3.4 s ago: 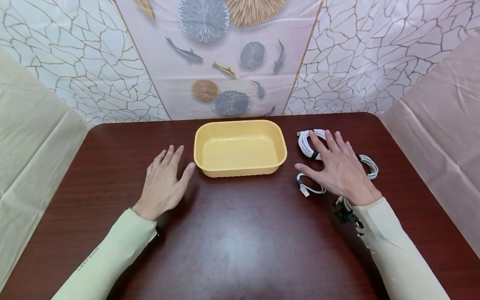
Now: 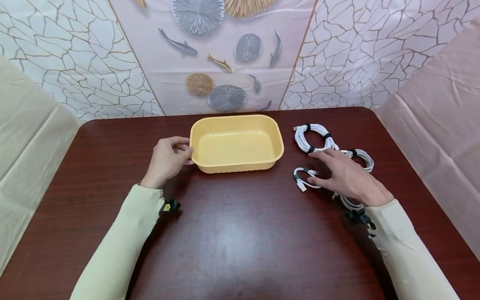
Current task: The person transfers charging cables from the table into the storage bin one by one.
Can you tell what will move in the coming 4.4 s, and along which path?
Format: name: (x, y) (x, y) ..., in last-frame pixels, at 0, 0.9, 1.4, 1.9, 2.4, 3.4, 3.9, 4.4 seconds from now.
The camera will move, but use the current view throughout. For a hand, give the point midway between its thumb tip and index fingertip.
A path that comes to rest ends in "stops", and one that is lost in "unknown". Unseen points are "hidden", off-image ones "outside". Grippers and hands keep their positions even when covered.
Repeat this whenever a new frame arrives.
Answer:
right hand: (313, 166) (310, 174) (310, 176) (312, 177) (310, 176) (310, 170) stops

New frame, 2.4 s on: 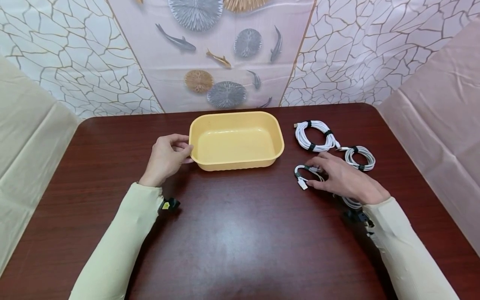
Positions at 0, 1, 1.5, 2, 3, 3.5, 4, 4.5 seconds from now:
right hand: (311, 174) (311, 168) (311, 168) (312, 168) (315, 167) (316, 164) (316, 162) (315, 160)

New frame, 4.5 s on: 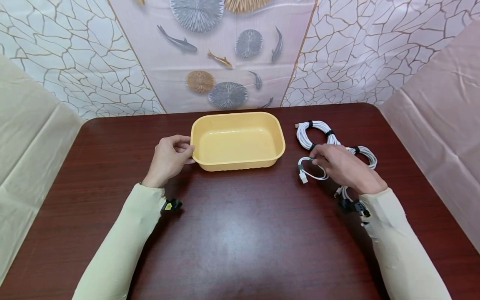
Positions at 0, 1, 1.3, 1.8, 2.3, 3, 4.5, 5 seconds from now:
small coiled white USB cable with green ties: (313, 169) (311, 166) (311, 166) (310, 164) (308, 164) (308, 162) (302, 157) (302, 155)
right hand: (316, 160) (315, 158) (315, 157) (314, 155) (313, 154) (311, 152) (306, 148) (306, 147)

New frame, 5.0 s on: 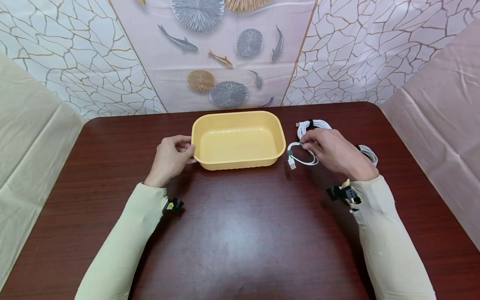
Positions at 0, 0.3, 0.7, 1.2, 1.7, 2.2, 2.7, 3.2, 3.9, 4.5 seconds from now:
small coiled white USB cable with green ties: (302, 154) (301, 154) (301, 152) (299, 150) (295, 147) (292, 146) (290, 144) (287, 144) (285, 143) (281, 140)
right hand: (306, 146) (305, 145) (306, 143) (304, 142) (300, 139) (297, 137) (295, 136) (292, 136) (290, 135) (288, 132)

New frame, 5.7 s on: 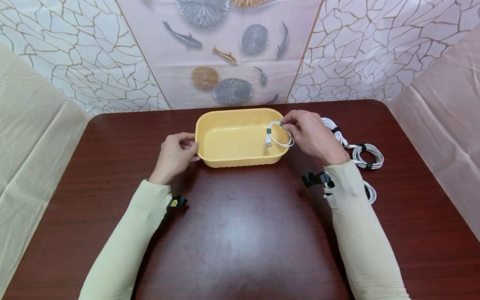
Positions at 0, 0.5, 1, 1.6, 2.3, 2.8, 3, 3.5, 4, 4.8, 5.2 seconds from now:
small coiled white USB cable with green ties: (280, 134) (278, 134) (275, 135) (272, 137) (271, 141) (269, 143) (268, 144) (268, 146) stops
right hand: (287, 125) (285, 124) (282, 125) (280, 127) (277, 131) (276, 133) (276, 134) (274, 136) (275, 138) (276, 142) (277, 145)

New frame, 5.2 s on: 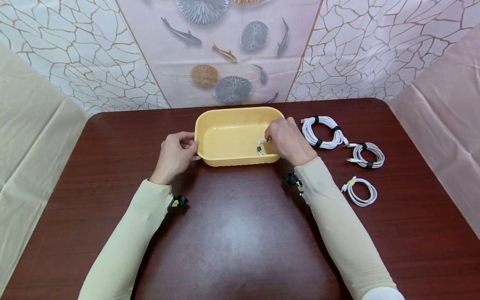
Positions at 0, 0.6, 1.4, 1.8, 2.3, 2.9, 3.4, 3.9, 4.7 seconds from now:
right hand: (277, 144) (278, 144) (282, 143) (281, 144) (273, 143) (273, 139) (277, 139) (283, 143) (295, 147)

